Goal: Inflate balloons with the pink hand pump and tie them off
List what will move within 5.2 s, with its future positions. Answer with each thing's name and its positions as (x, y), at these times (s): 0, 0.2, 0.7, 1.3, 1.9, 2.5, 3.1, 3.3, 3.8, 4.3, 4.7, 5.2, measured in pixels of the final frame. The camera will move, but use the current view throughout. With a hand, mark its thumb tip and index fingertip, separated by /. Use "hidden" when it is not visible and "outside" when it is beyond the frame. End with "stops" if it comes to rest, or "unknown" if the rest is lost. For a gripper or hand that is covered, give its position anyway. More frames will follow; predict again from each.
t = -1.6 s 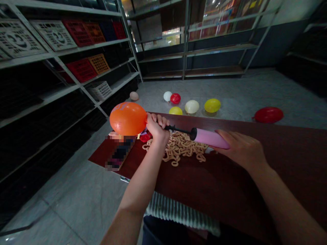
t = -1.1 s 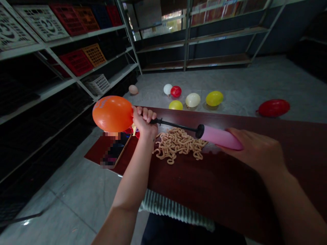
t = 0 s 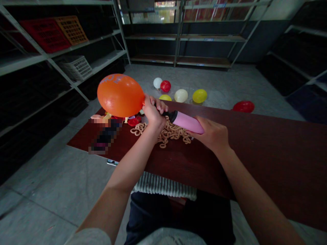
orange balloon: (121, 95) (112, 95) (100, 94) (115, 89) (117, 98) (105, 101) (122, 96) (128, 96) (119, 99) (105, 96) (105, 96) (126, 94)
pink hand pump: (182, 120) (186, 119) (199, 117) (191, 124) (183, 120) (202, 119) (196, 123) (186, 122) (183, 120) (194, 121) (198, 120) (190, 122)
left hand: (144, 91)/(153, 104) (137, 89)/(146, 102) (125, 88)/(131, 99) (142, 89)/(151, 105) (143, 90)/(154, 106) (126, 88)/(136, 103) (142, 90)/(146, 105) (151, 93)/(156, 109) (143, 92)/(153, 107) (130, 87)/(139, 103) (126, 89)/(133, 102) (147, 91)/(154, 108)
right hand: (188, 130)/(194, 118) (193, 127)/(198, 117) (204, 125)/(210, 116) (193, 133)/(198, 122) (189, 129)/(194, 119) (209, 126)/(217, 117) (200, 131)/(208, 123) (192, 132)/(198, 121) (188, 129)/(195, 120) (200, 128)/(207, 117) (202, 128)/(209, 119) (193, 131)/(198, 121)

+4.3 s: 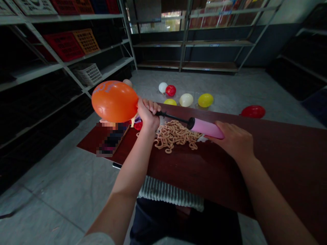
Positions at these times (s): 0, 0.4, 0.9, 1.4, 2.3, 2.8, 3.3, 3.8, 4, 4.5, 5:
orange balloon: (115, 101) (115, 102) (135, 100) (126, 104) (109, 105) (135, 102) (129, 104) (113, 106) (111, 105) (131, 103) (129, 102)
pink hand pump: (201, 127) (205, 126) (197, 128) (190, 126) (204, 126) (197, 129) (191, 128) (205, 126) (210, 125) (199, 128) (192, 127)
left hand: (138, 93)/(146, 108) (134, 95)/(140, 107) (155, 97)/(161, 113) (153, 98)/(160, 113) (136, 98)/(141, 109) (160, 101)/(166, 116) (154, 98)/(162, 115) (142, 99)/(146, 111) (139, 98)/(143, 110) (155, 100)/(159, 114) (155, 98)/(162, 113)
right hand: (208, 134)/(215, 123) (210, 134)/(217, 125) (200, 137)/(205, 127) (197, 135)/(204, 124) (211, 133)/(216, 124) (201, 137)/(206, 126) (197, 136)/(200, 125) (213, 133)/(218, 122) (217, 133)/(222, 122) (203, 136)/(210, 128) (197, 136)/(203, 126)

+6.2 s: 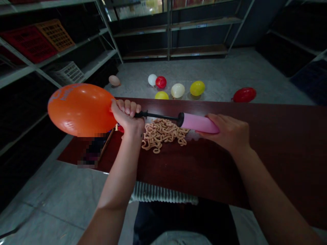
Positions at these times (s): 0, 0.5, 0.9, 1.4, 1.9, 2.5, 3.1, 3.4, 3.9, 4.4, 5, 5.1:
orange balloon: (82, 110) (97, 105) (77, 105) (72, 114) (78, 107) (90, 104) (70, 112) (66, 115) (91, 101) (95, 61) outside outside
pink hand pump: (192, 122) (179, 125) (175, 123) (194, 119) (184, 123) (177, 125) (189, 121) (191, 120) (176, 125) (178, 122) (176, 125) (176, 127)
left hand: (114, 97)/(122, 111) (136, 99)/(145, 116) (119, 95)/(133, 113) (109, 99)/(115, 111) (114, 98)/(121, 111) (131, 98)/(141, 116) (112, 97)/(123, 113) (107, 98)/(114, 113) (130, 95)/(141, 115) (147, 78)/(152, 93) (92, 58)/(98, 74) (82, 52)/(89, 70)
right hand: (199, 129)/(206, 119) (184, 134)/(190, 120) (182, 132)/(189, 118) (203, 125)/(209, 113) (190, 132)/(195, 120) (183, 134)/(187, 121) (198, 128)/(204, 115) (202, 126)/(208, 115) (182, 133)/(188, 119) (181, 132)/(186, 122) stops

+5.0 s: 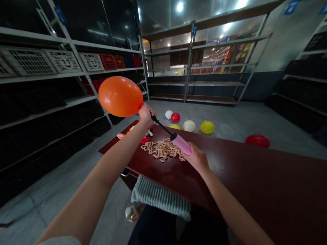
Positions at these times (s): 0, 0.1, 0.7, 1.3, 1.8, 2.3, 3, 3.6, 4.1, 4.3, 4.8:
orange balloon: (121, 97) (118, 94) (141, 97) (136, 114) (116, 112) (123, 78) (150, 106) (129, 111) (119, 86) (134, 79) (171, 95)
pink hand pump: (179, 142) (179, 143) (182, 142) (179, 143) (175, 146) (185, 140) (187, 142) (179, 144) (179, 140) (185, 139) (191, 138)
left hand: (147, 104)/(148, 110) (144, 101)/(145, 108) (162, 104)/(165, 114) (159, 118)/(161, 125) (141, 115)/(141, 122) (151, 91)/(154, 103) (170, 116)/(173, 125) (152, 117)/(153, 125) (143, 96)/(145, 106) (157, 90)/(159, 102) (186, 107)/(186, 117)

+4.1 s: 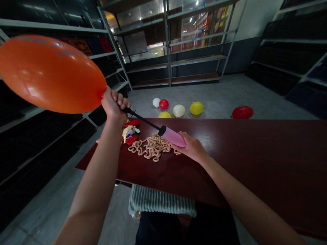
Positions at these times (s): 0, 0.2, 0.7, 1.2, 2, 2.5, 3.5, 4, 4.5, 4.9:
orange balloon: (53, 74) (72, 55) (147, 77) (103, 106) (58, 70) (143, 74) (63, 120) (59, 62) (140, 70) (113, 90)
pink hand pump: (170, 134) (176, 131) (183, 128) (171, 136) (172, 133) (183, 127) (169, 141) (176, 132) (185, 126) (179, 128)
left hand: (108, 86)/(113, 100) (124, 72)/(132, 89) (171, 90)/(174, 103) (136, 109)/(140, 119) (112, 82)/(119, 98) (168, 89)/(171, 102) (110, 114)/(115, 126) (114, 78)/(124, 96) (170, 87)/(173, 102) (153, 99)/(159, 111)
right hand: (175, 145)/(176, 134) (178, 144)/(179, 135) (180, 140)/(184, 136) (176, 146)/(177, 134) (177, 145)/(179, 133) (181, 139)/(185, 134) (176, 150)/(177, 137) (179, 143)/(181, 133) (183, 137)/(186, 133) (181, 139)/(185, 130)

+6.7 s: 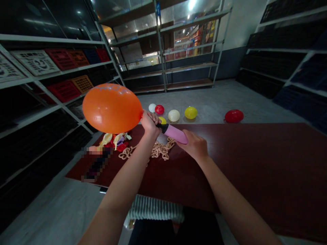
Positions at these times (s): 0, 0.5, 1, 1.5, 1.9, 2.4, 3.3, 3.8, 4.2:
orange balloon: (112, 108) (73, 130) (35, 124) (109, 92) (118, 98) (80, 134) (62, 93) (119, 104) (87, 118)
pink hand pump: (173, 132) (166, 142) (158, 144) (177, 132) (177, 132) (164, 143) (173, 137) (178, 132) (172, 138)
left hand: (146, 109)/(150, 118) (118, 123)/(120, 131) (93, 114)/(97, 125) (143, 94)/(150, 107) (150, 105)/(156, 116) (122, 124)/(125, 133) (118, 96)/(127, 111) (151, 105)/(157, 116) (127, 114)/(134, 124)
right hand: (178, 140)/(182, 132) (174, 147)/(177, 138) (167, 148)/(170, 140) (179, 140)/(185, 133) (180, 139)/(184, 133) (173, 147)/(176, 139) (176, 143)/(181, 135) (180, 140)/(186, 132) (177, 144)/(181, 136)

